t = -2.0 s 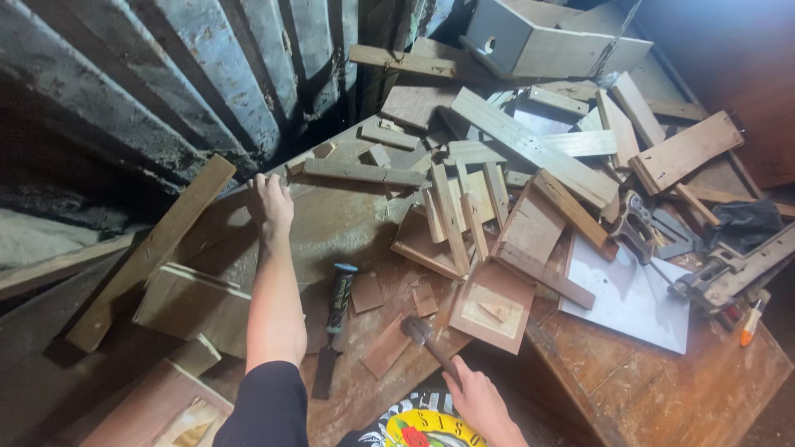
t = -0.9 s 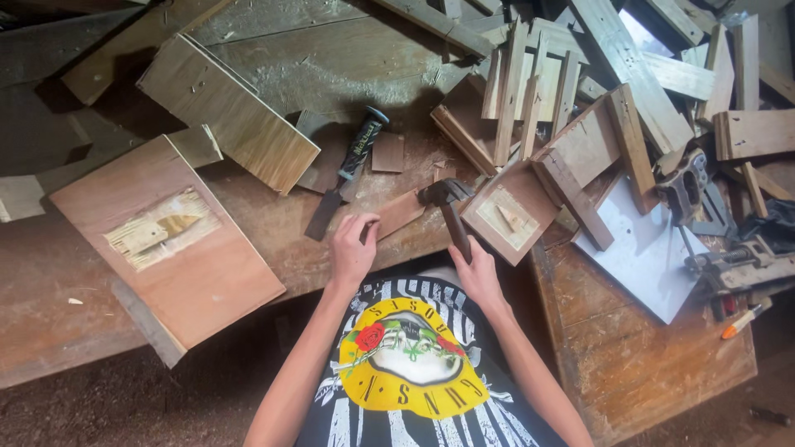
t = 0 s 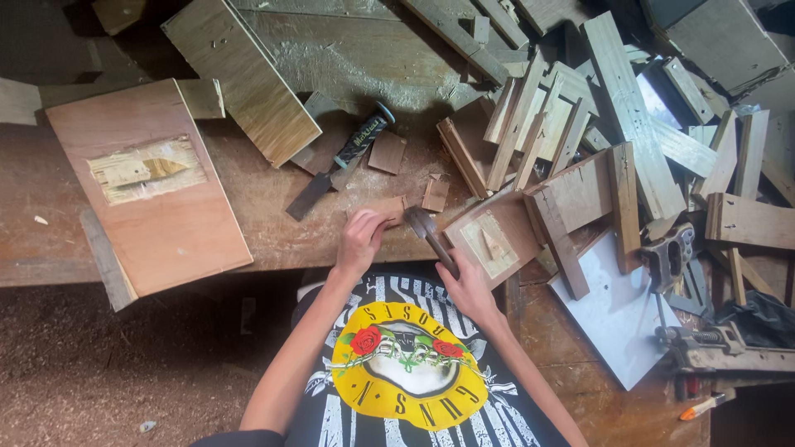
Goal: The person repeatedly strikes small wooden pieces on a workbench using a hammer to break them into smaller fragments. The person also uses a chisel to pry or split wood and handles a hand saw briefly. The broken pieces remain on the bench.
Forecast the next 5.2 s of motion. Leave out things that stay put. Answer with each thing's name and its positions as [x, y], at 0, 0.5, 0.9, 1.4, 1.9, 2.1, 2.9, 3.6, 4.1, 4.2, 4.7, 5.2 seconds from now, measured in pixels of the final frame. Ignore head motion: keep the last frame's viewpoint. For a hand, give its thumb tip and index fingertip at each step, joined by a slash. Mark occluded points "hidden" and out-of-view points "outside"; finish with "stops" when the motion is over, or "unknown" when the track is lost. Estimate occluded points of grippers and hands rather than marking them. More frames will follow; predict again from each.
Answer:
claw hammer: [434, 240] [442, 242] [439, 233] [438, 226] [445, 229] [435, 230] [445, 235] [439, 224] [439, 228] stops
left hand: [383, 223]/[386, 214] [357, 222]/[354, 218] [366, 223]/[364, 220] [373, 232]/[381, 223] [374, 229]/[381, 219] [374, 230]/[381, 222] [378, 227]/[387, 218] [382, 226]/[390, 213] stops
right hand: [439, 267]/[444, 259] [446, 268]/[454, 268] [441, 260]/[448, 262] [442, 253]/[450, 257] [445, 251]/[449, 252] [442, 254]/[447, 253] [446, 261]/[455, 263] [442, 249]/[449, 249] [442, 252]/[448, 253] stops

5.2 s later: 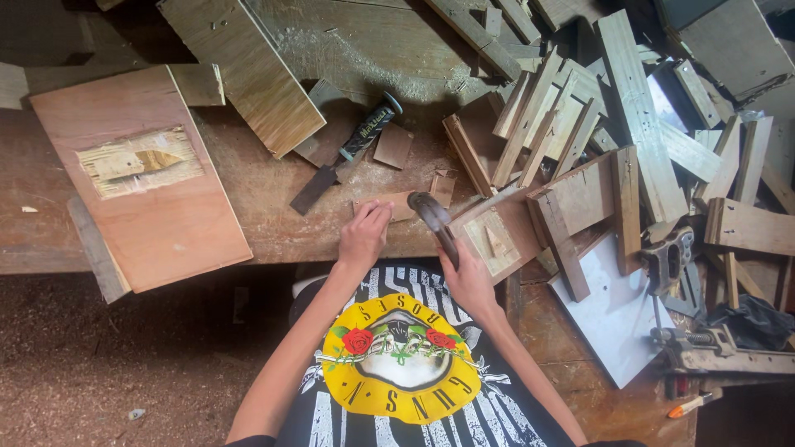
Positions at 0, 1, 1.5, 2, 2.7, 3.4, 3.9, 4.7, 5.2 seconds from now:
claw hammer: [441, 228] [436, 223] [442, 223] [436, 224] [483, 243] [503, 265] [473, 231] [459, 192] [415, 181]
thin rectangular plywood strip: [388, 207] [388, 203] [387, 202] [391, 201] [397, 203] [392, 202] [392, 202] [385, 210] [386, 225]
small square wooden block: [442, 187] [442, 187] [442, 187] [442, 187] [442, 187] [445, 186] [400, 214] [434, 208] [393, 212]
left hand: [384, 221]/[390, 207] [385, 217]/[391, 203] [386, 213]/[390, 202] [387, 214]/[392, 199] [379, 190]/[378, 186] [437, 206]/[446, 204] [381, 224]/[379, 223] [362, 223]/[355, 212] [385, 231]/[376, 212]
right hand: [440, 252]/[447, 250] [435, 246]/[442, 248] [440, 246]/[445, 245] [436, 248]/[447, 252] [475, 264]/[477, 267] [493, 284]/[491, 288] [459, 265]/[471, 260] [446, 216]/[458, 212] [410, 215]/[420, 205]

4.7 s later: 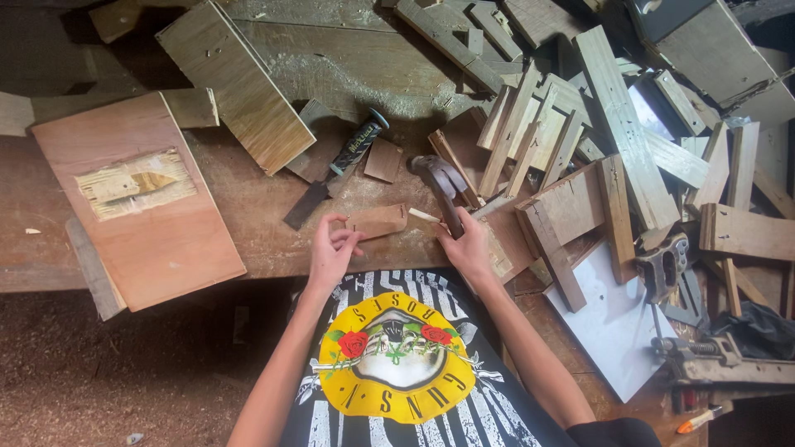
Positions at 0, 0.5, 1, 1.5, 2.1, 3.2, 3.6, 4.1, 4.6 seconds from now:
claw hammer: [446, 201] [404, 192] [394, 197] [405, 194] [364, 190] [423, 172] [443, 185] [433, 186] [425, 183]
small square wooden block: [424, 217] [383, 223] [371, 221] [373, 219] [371, 219] [386, 222] [382, 210] [385, 213] [379, 206]
left hand: [355, 236]/[348, 225] [376, 241]/[367, 223] [366, 230]/[359, 219] [367, 231]/[362, 215] [373, 232]/[373, 219] [381, 230]/[378, 214] [386, 218]/[384, 204] [391, 225]/[383, 209] [383, 222]/[376, 213]
right hand: [434, 224]/[447, 220] [400, 225]/[409, 215] [390, 234]/[396, 215] [399, 225]/[403, 209] [371, 222]/[378, 209] [417, 208]/[422, 202] [433, 216]/[439, 210] [426, 220]/[432, 214] [420, 216]/[427, 211]

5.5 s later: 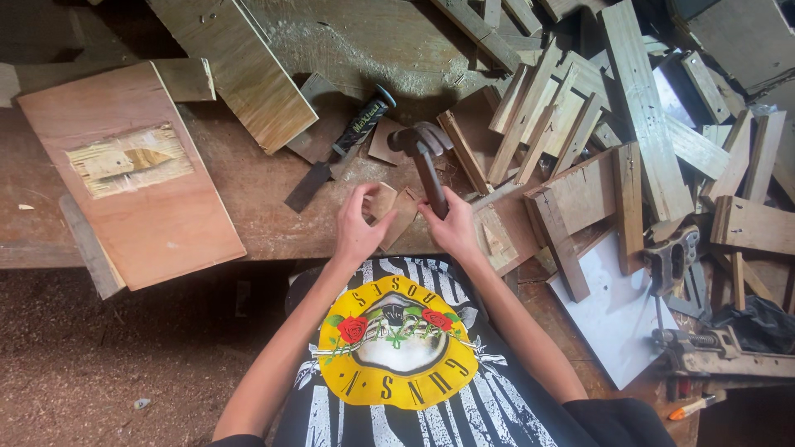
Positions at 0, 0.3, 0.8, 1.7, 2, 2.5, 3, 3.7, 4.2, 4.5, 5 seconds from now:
claw hammer: [429, 174] [445, 177] [445, 189] [449, 201] [450, 201] [447, 205] [447, 205] [448, 208] [451, 186] [454, 188] [428, 165]
thin rectangular plywood strip: [399, 217] [394, 220] [394, 220] [400, 205] [387, 193] [390, 191] [391, 192] [397, 190] [420, 216] [403, 232] [403, 232]
small square wooden block: [381, 200] [374, 186] [369, 196] [399, 222] [381, 202] [378, 198] [382, 198] [396, 199] [408, 204] [400, 202] [401, 198]
left hand: [392, 215]/[376, 189] [377, 200]/[365, 171] [382, 205]/[365, 180] [403, 229]/[399, 212] [393, 221]/[375, 192] [392, 209]/[371, 191] [396, 207]/[372, 185] [404, 213]/[392, 186] [410, 221]/[406, 199] [400, 220]/[390, 204] [402, 217]/[394, 203]
right hand: [421, 207]/[426, 201] [433, 208]/[440, 203] [435, 220]/[442, 215] [443, 230]/[448, 225] [442, 230]/[449, 226] [442, 234]/[447, 229] [441, 234]/[447, 228] [443, 236]/[449, 228] [442, 217]/[449, 210] [445, 219]/[452, 211] [417, 195]/[425, 187]

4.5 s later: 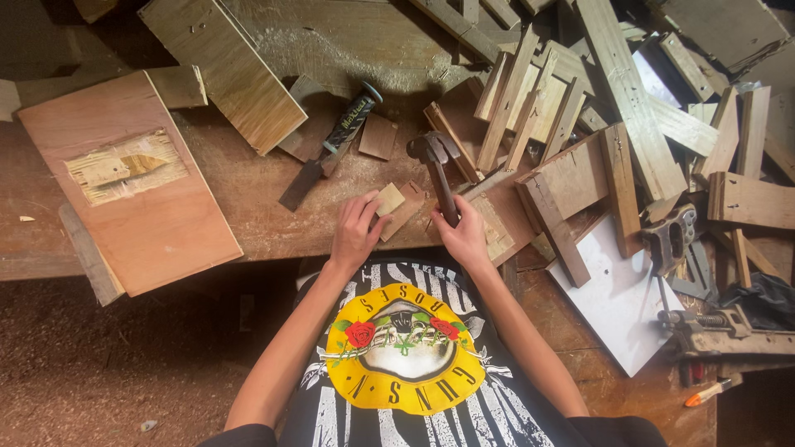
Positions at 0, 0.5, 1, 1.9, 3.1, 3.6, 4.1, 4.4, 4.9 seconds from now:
claw hammer: [441, 183] [414, 161] [395, 169] [389, 184] [408, 187] [438, 230] stops
right hand: [434, 213]/[440, 206] [405, 191]/[413, 183] [393, 201]/[398, 194] [394, 208]/[397, 194] [404, 210]/[412, 208] [441, 257]/[449, 251] [433, 261]/[442, 255] stops

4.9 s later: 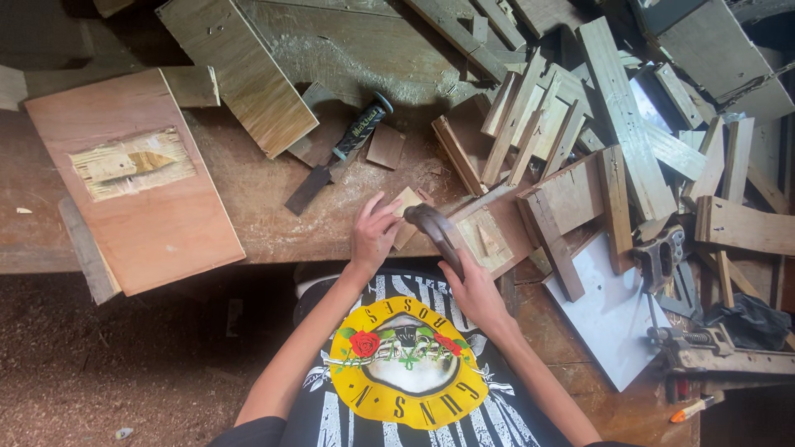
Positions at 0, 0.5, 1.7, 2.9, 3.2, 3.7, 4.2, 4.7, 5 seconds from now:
claw hammer: [442, 241] [439, 244] [436, 239] [431, 238] [426, 239] [432, 238] [424, 237] [428, 229] [428, 222]
left hand: [400, 223]/[398, 220] [401, 224]/[398, 219] [398, 222]/[400, 212] [402, 223]/[387, 194] [404, 228]/[385, 194] [402, 224]/[391, 197] [403, 231]/[392, 205] [406, 223]/[394, 212] [409, 226]/[395, 218]
right hand: [442, 267]/[450, 264] [438, 266]/[444, 257] [436, 268]/[445, 259] [433, 265]/[441, 257] [430, 266]/[441, 261] [434, 265]/[442, 259] [431, 263]/[441, 250] [442, 253]/[447, 239] [439, 242]/[447, 231]

